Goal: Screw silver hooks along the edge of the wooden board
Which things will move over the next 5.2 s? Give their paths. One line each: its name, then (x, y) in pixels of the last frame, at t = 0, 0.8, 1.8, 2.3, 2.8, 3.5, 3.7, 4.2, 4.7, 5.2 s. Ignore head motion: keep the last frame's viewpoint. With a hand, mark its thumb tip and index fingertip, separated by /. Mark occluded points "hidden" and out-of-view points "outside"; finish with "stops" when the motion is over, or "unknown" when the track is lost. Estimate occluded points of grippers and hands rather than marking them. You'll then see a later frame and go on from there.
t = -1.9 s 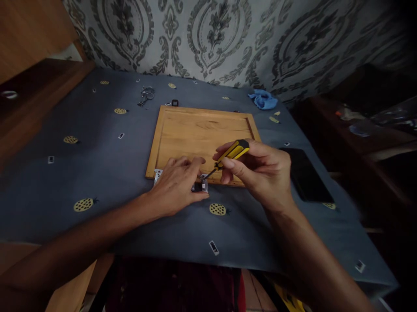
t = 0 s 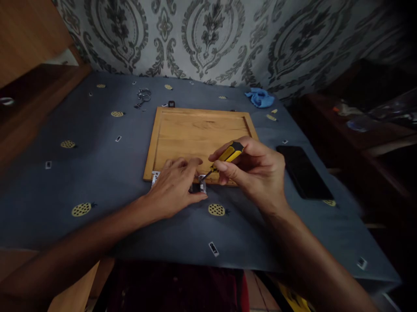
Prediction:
yellow and black screwdriver: (225, 157) (228, 154) (228, 157) (232, 154) (230, 156) (225, 154) (218, 149) (243, 150) (230, 155) (227, 157)
right hand: (210, 164)/(222, 162) (211, 158)/(228, 158) (216, 162)/(229, 157) (216, 157)/(231, 155) (213, 161)/(232, 156) (212, 164)/(219, 162) (201, 161)/(216, 156) (222, 154)/(238, 153) (211, 161)/(226, 159) (209, 166)/(222, 164)

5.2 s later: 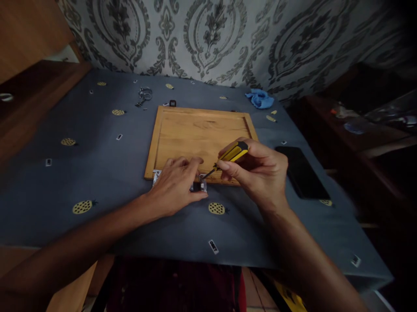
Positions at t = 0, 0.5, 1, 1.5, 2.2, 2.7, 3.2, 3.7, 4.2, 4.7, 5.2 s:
yellow and black screwdriver: (229, 156) (235, 153) (232, 154) (230, 156) (250, 153) (233, 157) (230, 159) (231, 164) (255, 163) (233, 163) (230, 160)
right hand: (211, 165)/(223, 163) (216, 155)/(232, 157) (213, 159)/(227, 159) (221, 161)/(220, 148) (241, 152)/(240, 153) (220, 159)/(226, 160) (221, 163)/(221, 159) (217, 167)/(224, 168) (238, 164)/(245, 164) (216, 166)/(229, 166) (215, 166)/(220, 157)

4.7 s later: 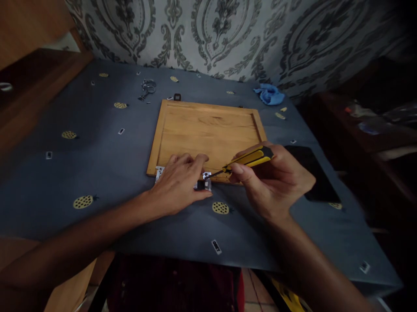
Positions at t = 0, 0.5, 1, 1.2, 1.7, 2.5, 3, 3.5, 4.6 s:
yellow and black screwdriver: (244, 161) (241, 158) (240, 159) (240, 160) (238, 164) (253, 158) (242, 159) stops
right hand: (224, 164)/(239, 165) (223, 165)/(230, 155) (222, 170)/(231, 165) (222, 167)/(230, 165) (218, 171)/(230, 173) (235, 158)/(245, 166) (225, 162)/(236, 166) (221, 166)/(232, 161) (227, 161)/(234, 163)

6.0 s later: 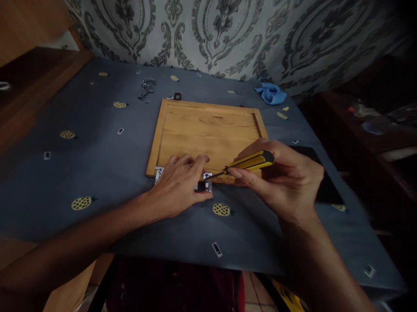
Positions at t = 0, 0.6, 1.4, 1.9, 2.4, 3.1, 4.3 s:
yellow and black screwdriver: (245, 164) (271, 160) (250, 161) (246, 163) (243, 164) (245, 167) (246, 162)
right hand: (222, 174)/(237, 171) (247, 156)/(262, 169) (225, 165)/(244, 170) (222, 170)/(237, 166) (228, 168)/(231, 174) (222, 170)/(234, 178) (227, 162)/(237, 164)

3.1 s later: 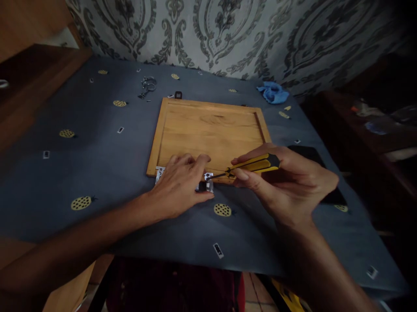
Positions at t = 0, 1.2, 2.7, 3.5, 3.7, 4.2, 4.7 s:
yellow and black screwdriver: (248, 167) (249, 161) (249, 167) (258, 163) (253, 163) (249, 171) (248, 162)
right hand: (225, 170)/(236, 179) (230, 162)/(240, 163) (224, 173)/(242, 173) (237, 162)/(247, 169) (231, 165)/(243, 168) (222, 177)/(235, 177) (234, 169)/(234, 160)

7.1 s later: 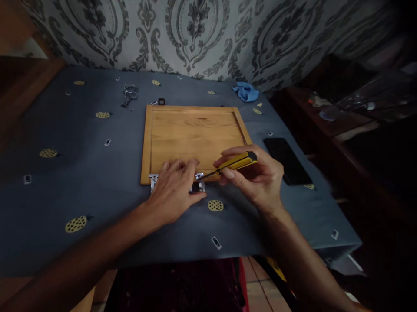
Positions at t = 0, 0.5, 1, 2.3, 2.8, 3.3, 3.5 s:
right hand: (219, 169)/(223, 162) (217, 171)/(221, 177) (213, 173)/(219, 173) (219, 166)/(224, 165) (216, 175)/(220, 174) (219, 177)/(220, 178) (214, 177)/(219, 175)

